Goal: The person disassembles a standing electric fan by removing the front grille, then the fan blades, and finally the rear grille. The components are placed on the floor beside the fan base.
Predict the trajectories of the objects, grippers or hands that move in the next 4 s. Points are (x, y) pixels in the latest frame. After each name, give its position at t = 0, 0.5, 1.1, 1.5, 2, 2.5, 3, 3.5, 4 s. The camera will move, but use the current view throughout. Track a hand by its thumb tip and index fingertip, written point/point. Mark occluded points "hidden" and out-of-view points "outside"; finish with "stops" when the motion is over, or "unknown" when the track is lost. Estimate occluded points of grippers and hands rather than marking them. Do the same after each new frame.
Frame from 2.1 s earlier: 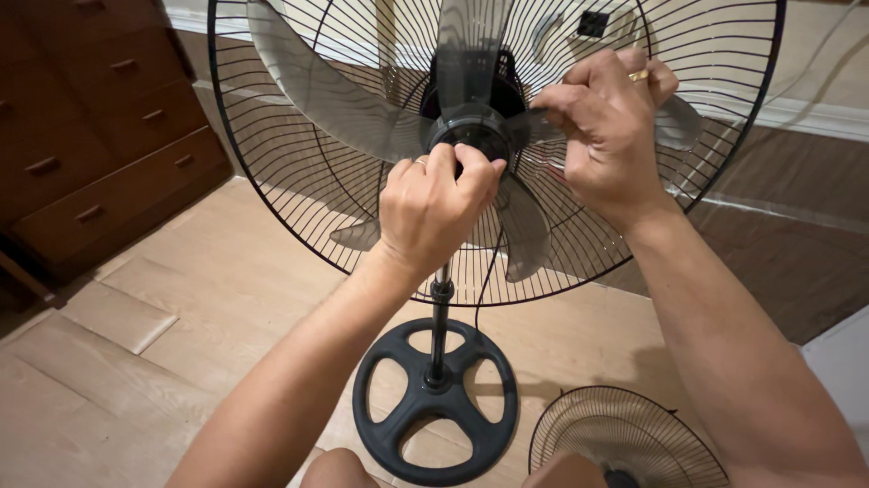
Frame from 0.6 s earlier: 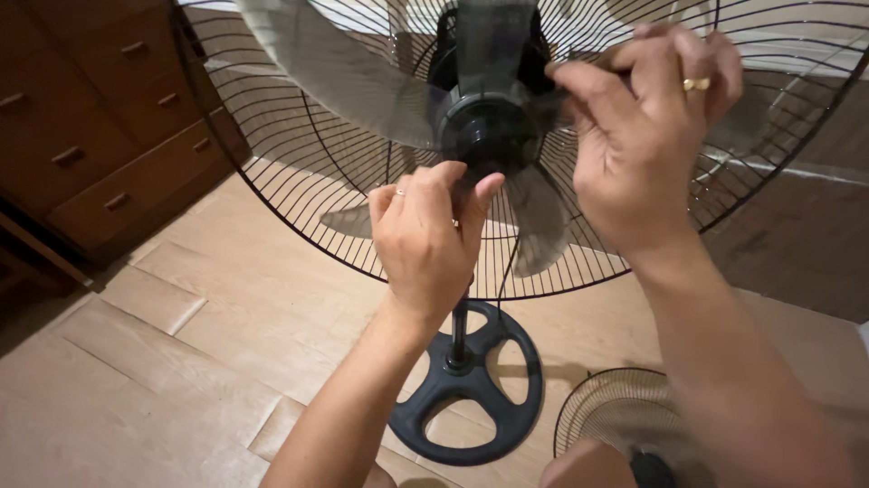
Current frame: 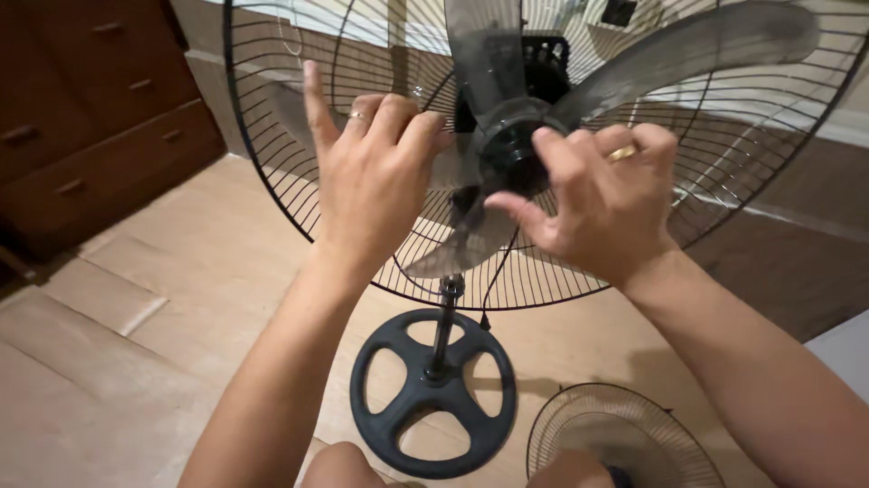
black blade cap knob: (520, 157) (502, 161) (503, 164) (500, 149) (498, 157) (478, 161) (479, 152) (481, 148) (494, 146)
translucent gray fan blade assembly: (517, 144) (514, 144) (509, 143) (504, 133) (508, 137) (486, 138) (493, 134) (496, 130) (499, 129)
left hand: (438, 135)/(430, 129) (434, 129)/(426, 131) (427, 135)/(422, 138) (417, 139)/(418, 138) (422, 137)/(418, 135) (443, 205)/(433, 182) (474, 220)/(449, 164) (481, 230)/(459, 151) (469, 221)/(461, 140)
right hand: (498, 201)/(546, 137) (488, 169)/(512, 142) (498, 154)/(526, 144) (519, 129)/(541, 148) (512, 207)/(549, 144) (464, 201)/(516, 134) (479, 188)/(493, 135) (484, 180)/(500, 122) (493, 197)/(521, 119)

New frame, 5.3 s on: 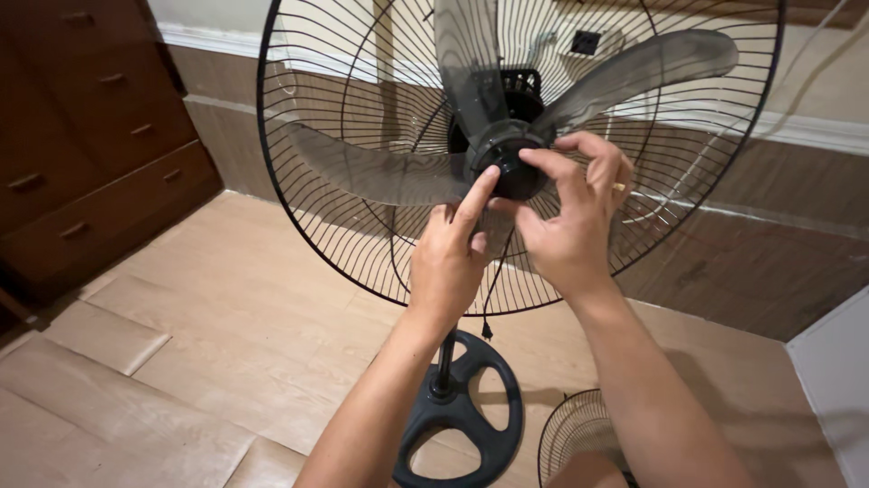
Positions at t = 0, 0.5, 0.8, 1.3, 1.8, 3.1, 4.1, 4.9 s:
left hand: (480, 236)/(488, 171) (481, 238)/(481, 174) (482, 234)/(472, 175) (481, 236)/(468, 174) (483, 236)/(466, 175) (486, 233)/(463, 175) (488, 229)/(463, 173) (485, 234)/(469, 170)
right hand: (503, 203)/(528, 157) (499, 215)/(530, 155) (493, 211)/(519, 163) (504, 210)/(522, 153) (495, 201)/(514, 156) (490, 199)/(517, 155) (488, 227)/(526, 156) (493, 228)/(532, 156)

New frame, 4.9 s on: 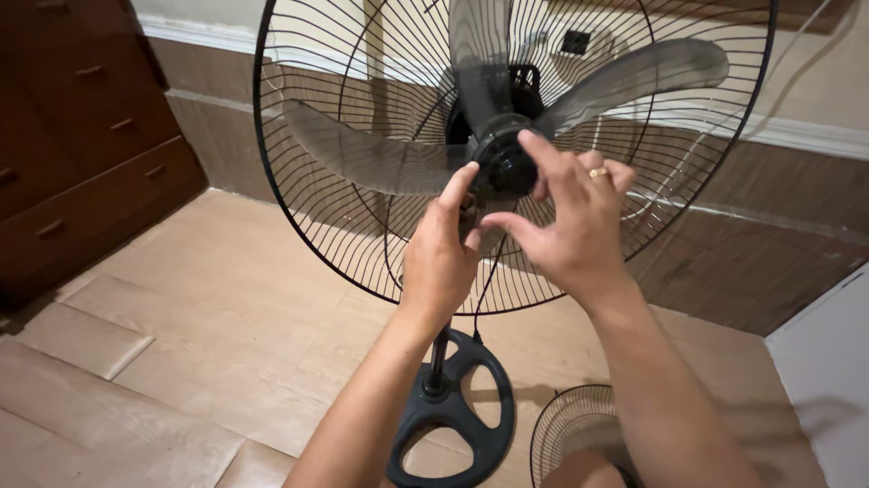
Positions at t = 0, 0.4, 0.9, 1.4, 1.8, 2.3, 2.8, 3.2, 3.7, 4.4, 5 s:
right hand: (491, 224)/(529, 150) (493, 221)/(535, 146) (501, 196)/(516, 144) (492, 197)/(528, 151) (485, 209)/(529, 148) (510, 205)/(525, 151) (495, 202)/(513, 154) (489, 201)/(521, 159) (490, 220)/(517, 164) (491, 204)/(522, 155) (505, 209)/(514, 153)

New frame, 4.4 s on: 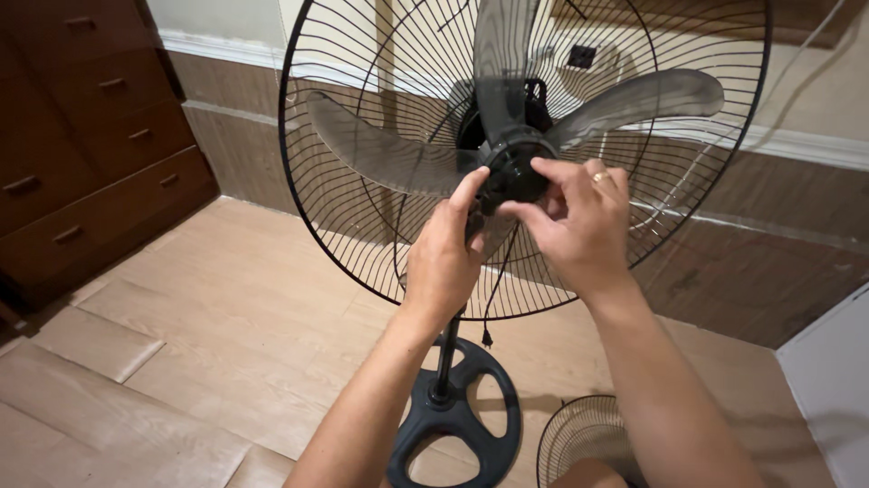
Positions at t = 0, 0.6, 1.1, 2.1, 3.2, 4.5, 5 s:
right hand: (504, 208)/(536, 161) (517, 213)/(528, 159) (505, 199)/(524, 165) (497, 232)/(535, 167) (495, 216)/(542, 162) (498, 228)/(546, 155) (511, 223)/(537, 160)

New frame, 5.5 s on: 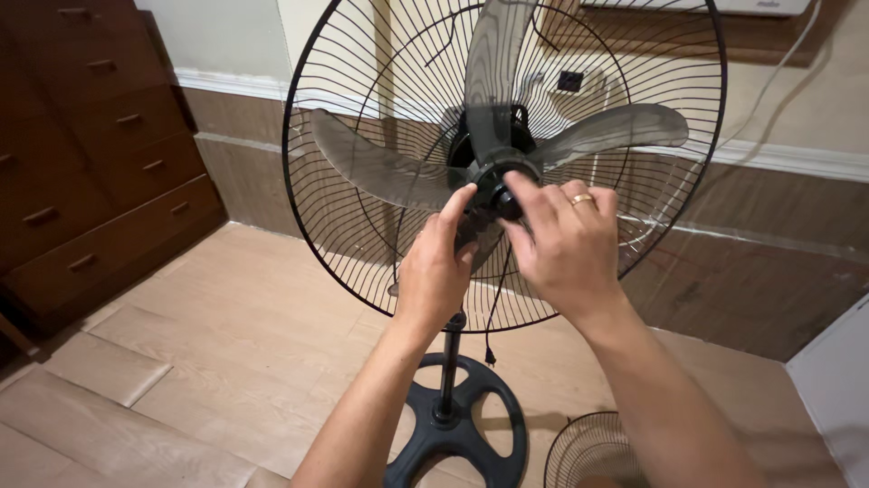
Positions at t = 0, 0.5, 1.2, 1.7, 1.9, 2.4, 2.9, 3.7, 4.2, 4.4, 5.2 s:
black blade cap knob: (511, 199) (519, 200) (700, 383) outside outside outside hidden hidden hidden hidden hidden
translucent gray fan blade assembly: (505, 182) (507, 182) hidden hidden hidden hidden (529, 188) (511, 192) (518, 198) (522, 204) (522, 213)
left hand: (473, 249)/(466, 186) (472, 251)/(468, 188) (464, 308)/(437, 263) (601, 472)/(604, 434) (607, 479)/(613, 435) (589, 480)/(604, 445) (572, 342)/(574, 316) (479, 218)/(465, 204) (493, 222)/(489, 205) (493, 225)/(490, 201) (489, 228)/(473, 207)
right hand: (499, 223)/(514, 170) (504, 217)/(534, 187) (696, 399)/(718, 383) outside outside outside (615, 307)/(617, 296) (517, 215)/(527, 196) (520, 218)/(528, 198) (525, 223)/(530, 198) (527, 225)/(534, 204)

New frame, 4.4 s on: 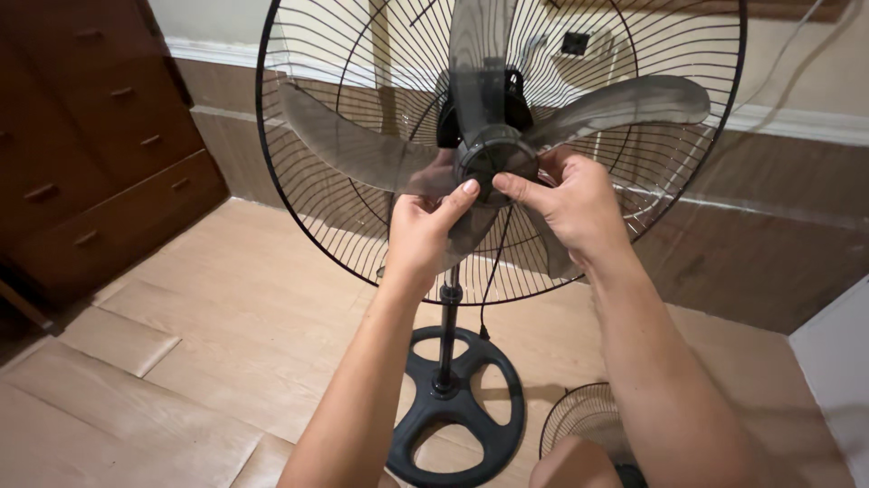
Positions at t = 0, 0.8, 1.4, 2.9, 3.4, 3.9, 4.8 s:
translucent gray fan blade assembly: (496, 163) (492, 169) (605, 290) outside (637, 452) stops
left hand: (471, 186)/(469, 164) (466, 189)/(454, 170) (556, 300)/(551, 273) (562, 452)/(552, 432) (559, 404)/(553, 384) (493, 244)/(487, 225) (331, 228)/(279, 184)
right hand: (502, 182)/(508, 160) (503, 184)/(512, 165) (630, 302)/(631, 289) outside (669, 386)/(669, 382) (593, 184)/(591, 176) (472, 155)/(506, 115)

